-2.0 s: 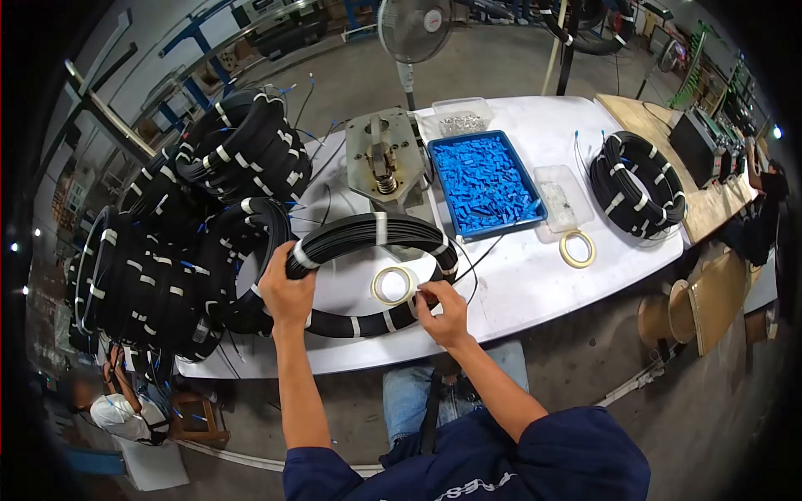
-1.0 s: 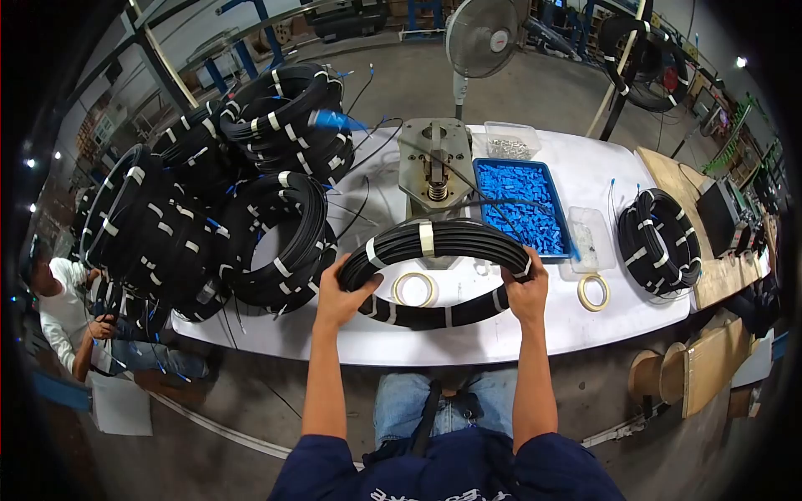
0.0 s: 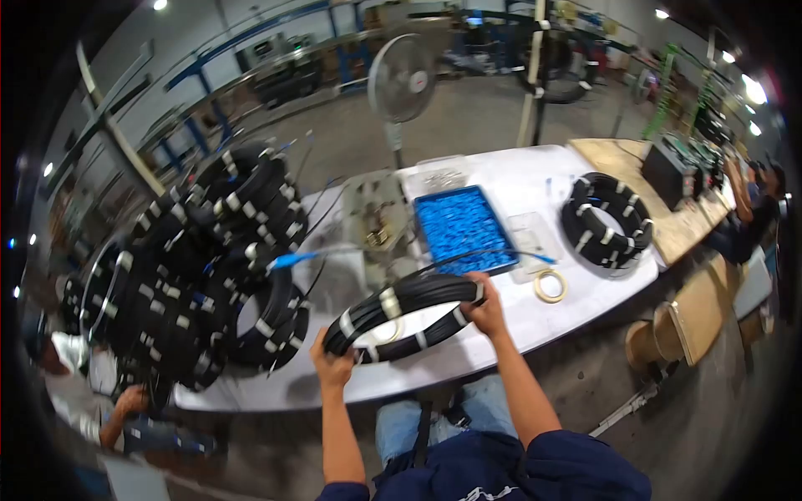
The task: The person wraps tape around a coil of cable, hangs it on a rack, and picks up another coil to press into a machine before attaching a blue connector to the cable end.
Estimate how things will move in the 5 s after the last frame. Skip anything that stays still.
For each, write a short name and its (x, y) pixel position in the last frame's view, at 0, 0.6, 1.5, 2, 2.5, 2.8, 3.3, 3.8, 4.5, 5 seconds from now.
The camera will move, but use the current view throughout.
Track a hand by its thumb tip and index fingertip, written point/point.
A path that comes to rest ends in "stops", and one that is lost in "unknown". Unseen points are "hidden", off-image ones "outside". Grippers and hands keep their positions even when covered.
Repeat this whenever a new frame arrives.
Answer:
black cable coil with white tape bands: (403, 318) (406, 330) (592, 128) (563, 58) (555, 64) stops
left hand: (353, 343)/(339, 332) (351, 343)/(337, 330) (545, 116)/(539, 112) (529, 45)/(526, 47) (524, 51)/(523, 55) (521, 52)/(520, 55) (518, 72)/(501, 72) (496, 246)/(496, 248) (362, 345)/(353, 336) (367, 334)/(365, 334)
right hand: (458, 301)/(462, 279) (459, 313)/(465, 295) (638, 145)/(641, 138) (605, 70)/(605, 66) (590, 76)/(595, 72) (587, 70)/(594, 67) (585, 75)/(603, 76) (520, 219)/(520, 216) (392, 325)/(405, 319) (402, 324)/(411, 327)

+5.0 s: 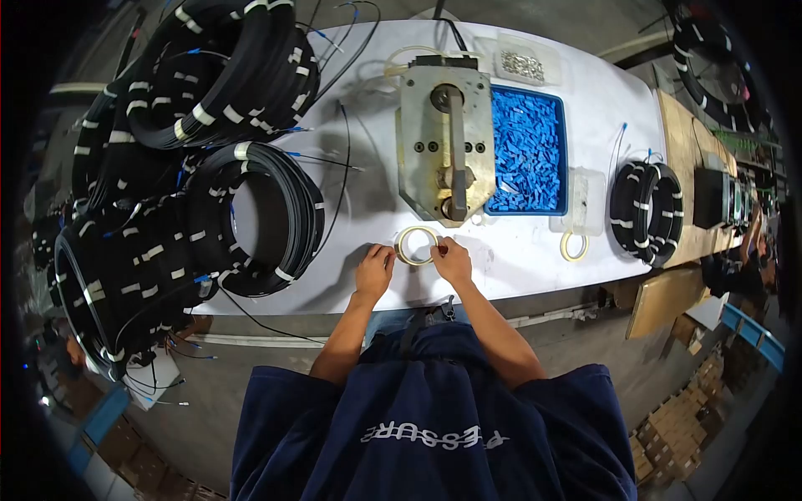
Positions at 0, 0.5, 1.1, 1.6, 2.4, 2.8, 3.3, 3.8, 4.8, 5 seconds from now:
roll of masking tape: (417, 245) (456, 253) (569, 259) (576, 247) stops
black cable coil with white tape bands: (254, 219) (254, 219) (254, 219) (254, 219) (254, 219) (254, 219) (254, 217) (258, 214) (297, 254) (299, 250)
left hand: (395, 257)/(392, 254) (428, 264)/(427, 261) (557, 258)/(551, 248) (561, 256)/(561, 238) (455, 271)/(449, 262) (309, 297)/(312, 289) (220, 261)/(202, 269) (224, 259)/(208, 265) (266, 317)/(243, 299) (273, 315)/(249, 299)
right hand: (432, 249)/(440, 249) (468, 256)/(475, 247) (573, 267)/(577, 261) (583, 254)/(587, 247) (512, 249)/(513, 242) (405, 241)/(404, 237) (280, 200)/(312, 164) (288, 197)/(316, 162) (344, 235)/(363, 200) (343, 225)/(355, 190)

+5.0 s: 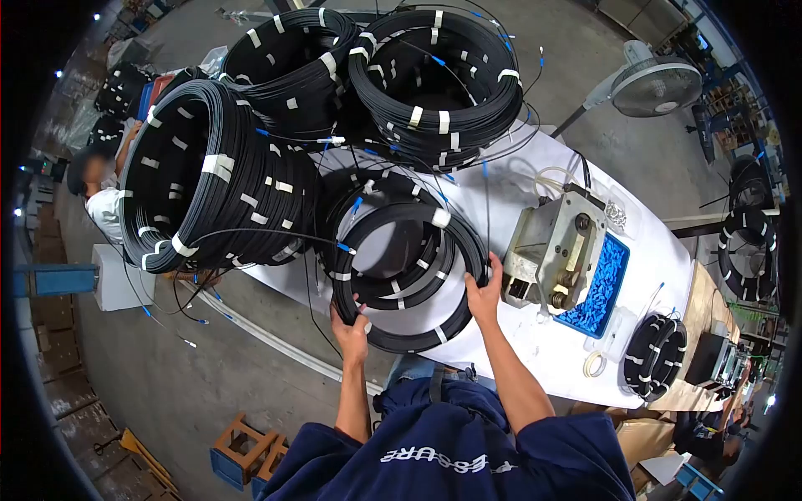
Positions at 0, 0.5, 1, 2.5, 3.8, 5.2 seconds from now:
black cable coil with white tape bands: (410, 276) (392, 256) (435, 303) (516, 347) (480, 354) (489, 352)
left hand: (364, 317)/(345, 291) (346, 299)/(327, 276) (380, 316)/(372, 311) (497, 375)/(484, 329) (471, 338)/(459, 323) (512, 307)/(512, 292)
right hand: (467, 275)/(490, 255) (449, 254)/(474, 229) (501, 309)/(521, 295) (557, 367)/(568, 363) (523, 350)/(536, 340) (543, 321)/(546, 317)

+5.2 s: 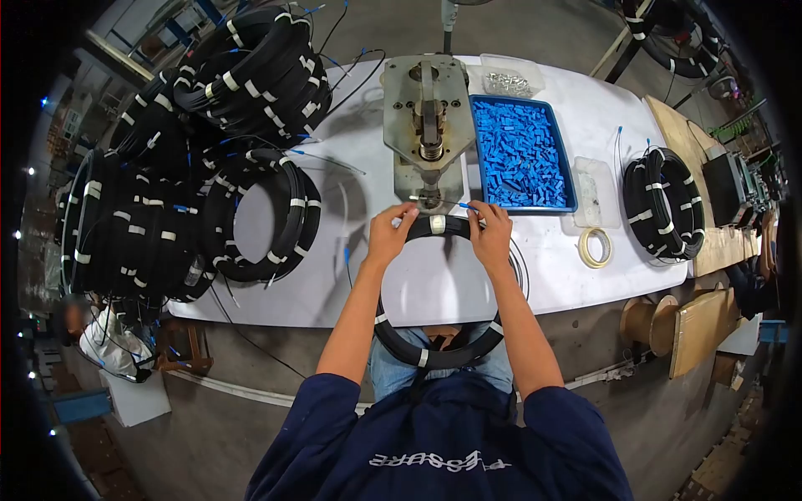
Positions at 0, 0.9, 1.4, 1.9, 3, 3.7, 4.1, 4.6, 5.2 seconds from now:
left hand: (415, 214)/(409, 200) (420, 216)/(418, 210) (426, 216)/(427, 210) (419, 205)/(419, 199) stops
right hand: (470, 214)/(471, 207) (473, 211)/(476, 203) (447, 215)/(447, 206) (445, 202)/(446, 200) (448, 205)/(451, 201) stops

